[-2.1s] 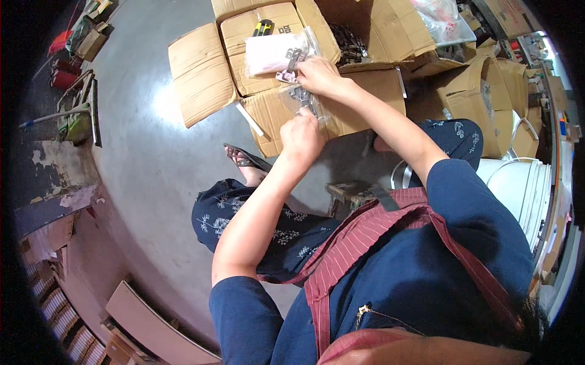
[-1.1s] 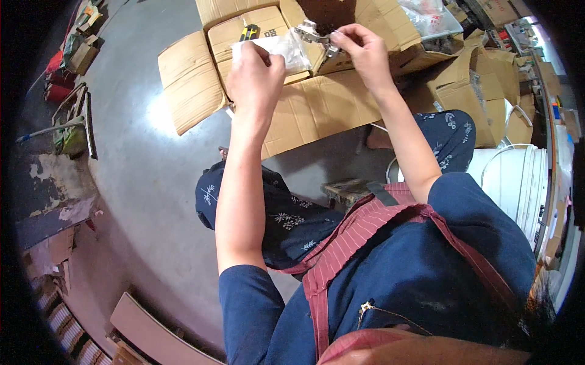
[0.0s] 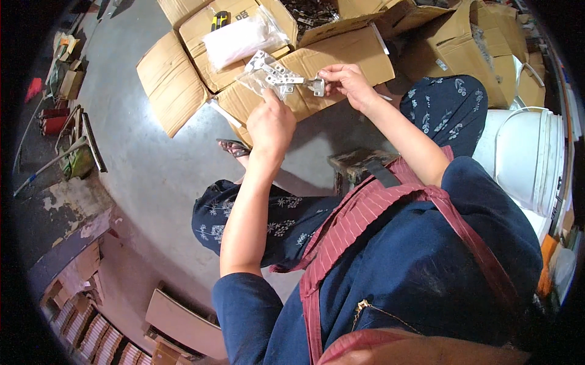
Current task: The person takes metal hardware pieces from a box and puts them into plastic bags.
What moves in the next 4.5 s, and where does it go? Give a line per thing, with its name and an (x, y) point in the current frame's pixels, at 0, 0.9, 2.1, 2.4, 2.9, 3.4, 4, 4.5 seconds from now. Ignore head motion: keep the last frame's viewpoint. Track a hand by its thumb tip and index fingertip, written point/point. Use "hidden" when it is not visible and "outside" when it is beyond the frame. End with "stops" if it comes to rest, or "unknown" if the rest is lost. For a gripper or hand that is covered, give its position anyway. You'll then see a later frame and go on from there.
clear zip bag with a hinge inside: (262, 76) (258, 84) (243, 76) (252, 69) (248, 65) (269, 66) (262, 69) (250, 74)
metal cabinet hinge: (303, 83) (271, 92) (249, 77) (255, 75) (264, 72) (274, 68) (266, 74) (255, 77)
left hand: (279, 103)/(273, 100) (284, 105)/(278, 105) (225, 78)/(216, 57) (247, 73)/(236, 61) (227, 68)/(219, 72) (256, 69)/(251, 56) (243, 54)/(243, 55) (226, 55)/(229, 55)
right hand: (321, 73)/(317, 77) (294, 89)/(299, 97) (267, 63)/(255, 59) (263, 62)/(249, 61) (266, 59)/(261, 49) (270, 49)/(272, 41) (260, 50)/(260, 41) (255, 51)/(256, 44)

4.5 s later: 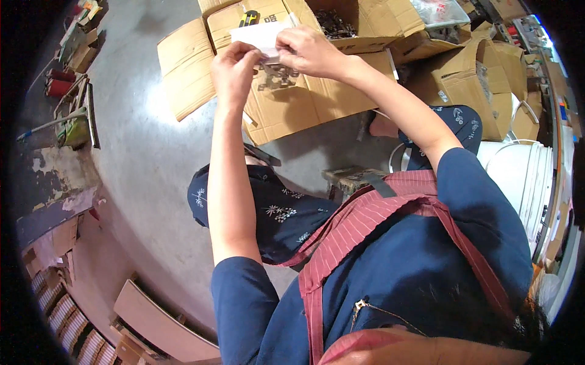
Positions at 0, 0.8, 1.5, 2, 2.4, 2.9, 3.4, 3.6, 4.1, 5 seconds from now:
clear zip bag with a hinge inside: (273, 73) (346, 64) hidden hidden hidden hidden hidden hidden hidden hidden
metal cabinet hinge: (277, 77) (356, 60) hidden hidden hidden hidden hidden hidden hidden hidden
left hand: (255, 51)/(257, 51) (263, 42)/(264, 41) (275, 62)/(255, 45) (272, 58)/(254, 49) (262, 62)/(245, 45) (333, 101)/(338, 86) (336, 93)/(342, 66) (346, 54)/(329, 41) (308, 18)/(303, 4) (300, 28)/(284, 8)
right hand: (283, 53)/(285, 46) (355, 71)/(345, 60) (427, 48)/(423, 38) (295, 12)/(292, 12) (337, 26)/(334, 19) (318, 51)/(322, 50) (318, 38)/(319, 36) (348, 19)/(346, 26) (336, 10)/(330, 26) (349, 18)/(348, 20)

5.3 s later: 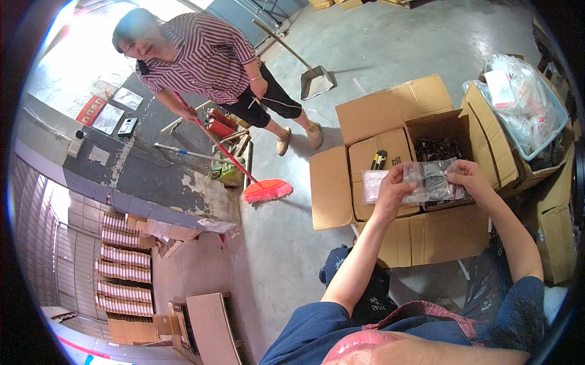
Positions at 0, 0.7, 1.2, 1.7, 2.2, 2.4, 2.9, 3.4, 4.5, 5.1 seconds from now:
left hand: (413, 185)/(410, 164) (408, 177)/(405, 170) (401, 171)/(404, 172) (401, 173)/(403, 172) (411, 178)/(408, 172) stops

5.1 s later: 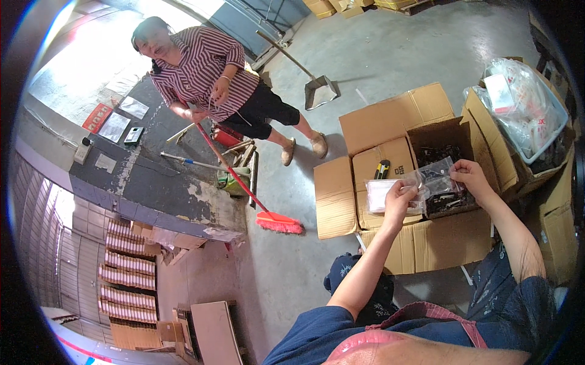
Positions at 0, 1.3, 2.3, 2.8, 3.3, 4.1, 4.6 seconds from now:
clear plastic zip bag: (436, 178) (435, 179) (433, 170) (431, 160) (433, 162) (422, 203) (410, 191)
clear plastic zip bag: (409, 192) (407, 191) (407, 187) (402, 180) (403, 179) (392, 195) hidden
left hand: (415, 188)/(414, 183) (408, 185)/(406, 181) (407, 186)/(409, 183) (392, 175)/(396, 173) (387, 181)/(388, 179) (421, 200)/(422, 205) (410, 197)/(404, 185)
right hand: (452, 175)/(452, 174) (453, 175)/(454, 177) (449, 166)/(450, 170) (447, 162)/(446, 165) (445, 165)/(448, 168) (426, 207)/(434, 207) (423, 189)/(424, 185)

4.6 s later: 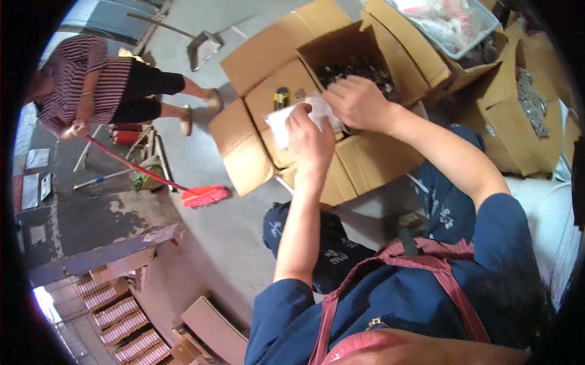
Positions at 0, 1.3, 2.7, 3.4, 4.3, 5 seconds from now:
clear plastic zip bag: (320, 111) (301, 124) (306, 122) (320, 125) (315, 125) (303, 124)
metal cabinet hinge: hidden hidden (318, 102) (317, 118) (318, 128) (304, 125)
left hand: (323, 118)/(311, 108) (281, 132)/(281, 132) (280, 128)/(277, 120) (305, 119)/(305, 114) (301, 121)/(305, 116) (284, 119)/(281, 116)
right hand: (336, 104)/(335, 100) (405, 128)/(406, 122) (332, 86)/(329, 79) (326, 106)/(323, 104) (325, 112)/(320, 111) (366, 116)/(362, 109)

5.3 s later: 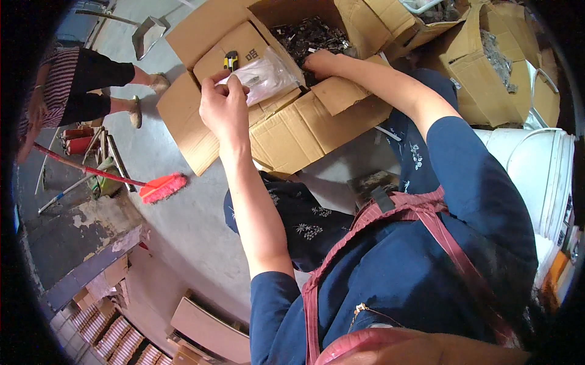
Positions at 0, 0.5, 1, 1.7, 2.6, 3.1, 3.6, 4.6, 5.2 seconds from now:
clear plastic zip bag: (251, 80) (247, 83) (268, 77) (254, 84) (252, 89) (256, 84) (253, 91) (238, 95) (239, 98)
metal cabinet hinge: (252, 81) (247, 84) (269, 82) (261, 91) (257, 95) (263, 93) (262, 102) (239, 106) (239, 108)
metal cabinet hinge: hidden (292, 41) (270, 45) (255, 42) (268, 47) (248, 53) (249, 79) (236, 79) hidden
left hand: (232, 79)/(227, 78) (221, 79)/(218, 85) (247, 72)/(241, 68) (223, 76)/(218, 78) (227, 74)/(226, 80) (232, 77)/(235, 81) (230, 83)/(230, 91) (218, 72)/(214, 67) (226, 71)/(211, 61)
right hand: (315, 76)/(310, 70) (291, 43)/(293, 38) (273, 30)/(275, 28) (271, 28)/(267, 28) (276, 31)/(276, 30) (263, 38)/(260, 35) (257, 60)/(254, 55) (248, 69)/(247, 64) (244, 86)/(240, 79)

